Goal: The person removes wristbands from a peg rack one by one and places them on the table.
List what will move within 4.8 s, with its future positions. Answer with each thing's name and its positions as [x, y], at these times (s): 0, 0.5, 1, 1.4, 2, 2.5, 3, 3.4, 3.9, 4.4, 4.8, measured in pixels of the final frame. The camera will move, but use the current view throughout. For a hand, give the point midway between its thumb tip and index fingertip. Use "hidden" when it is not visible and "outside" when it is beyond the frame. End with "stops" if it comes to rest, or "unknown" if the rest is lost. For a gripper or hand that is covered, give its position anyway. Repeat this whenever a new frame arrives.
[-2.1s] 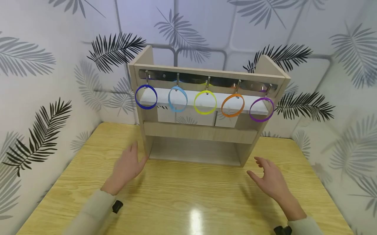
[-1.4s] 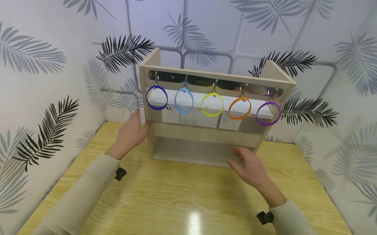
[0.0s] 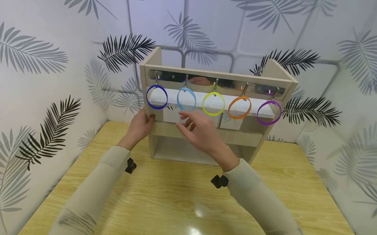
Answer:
dark blue wristband: [157, 97] [157, 97] [157, 97] [157, 97] [155, 97] [157, 98] [156, 98] [159, 105] [174, 120] [180, 137] [180, 148]
right hand: [180, 120] [170, 106] [167, 98] [165, 94] [166, 95] [167, 97] [167, 94] [169, 100] [181, 116] [188, 130] [187, 141]

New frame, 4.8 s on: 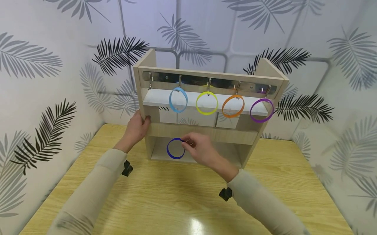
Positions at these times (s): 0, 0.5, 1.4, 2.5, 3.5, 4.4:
dark blue wristband: [176, 148] [175, 163] [171, 176] stops
right hand: [183, 141] [181, 154] [177, 164] [177, 166] [179, 158] [187, 135]

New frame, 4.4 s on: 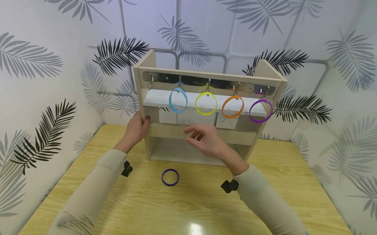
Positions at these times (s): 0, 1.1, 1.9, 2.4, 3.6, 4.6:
light blue wristband: [178, 101] [178, 101] [175, 100] [176, 101] [178, 129] [187, 164]
right hand: [187, 136] [186, 101] [184, 100] [183, 101] [186, 121] [194, 155]

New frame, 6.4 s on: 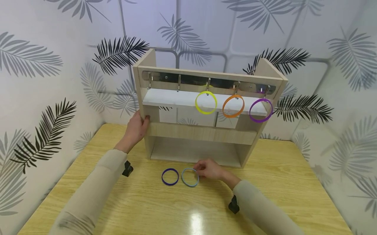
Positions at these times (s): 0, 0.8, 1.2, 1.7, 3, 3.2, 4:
right hand: [195, 168] [199, 166] [201, 159] [203, 154] [214, 135] [215, 133] [217, 129]

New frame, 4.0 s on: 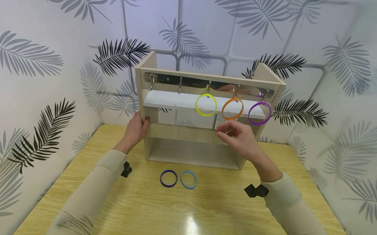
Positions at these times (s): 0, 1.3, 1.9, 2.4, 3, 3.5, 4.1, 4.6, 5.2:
yellow wristband: [206, 105] [206, 105] [206, 105] [206, 105] [206, 106] [203, 105] [203, 114] [210, 139] [213, 162]
right hand: [216, 131] [216, 131] [216, 120] [214, 109] [212, 104] [210, 104] [212, 109] [217, 133] [217, 153]

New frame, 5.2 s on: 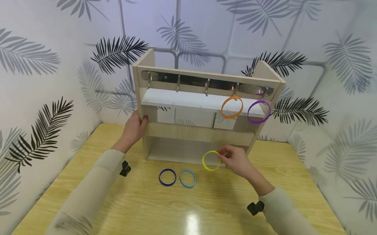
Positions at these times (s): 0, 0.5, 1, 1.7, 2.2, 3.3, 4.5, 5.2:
yellow wristband: [211, 161] [212, 173] [211, 177] stops
right hand: [216, 152] [216, 163] [216, 167] [215, 168] [215, 169] [218, 165] [221, 149] [227, 134]

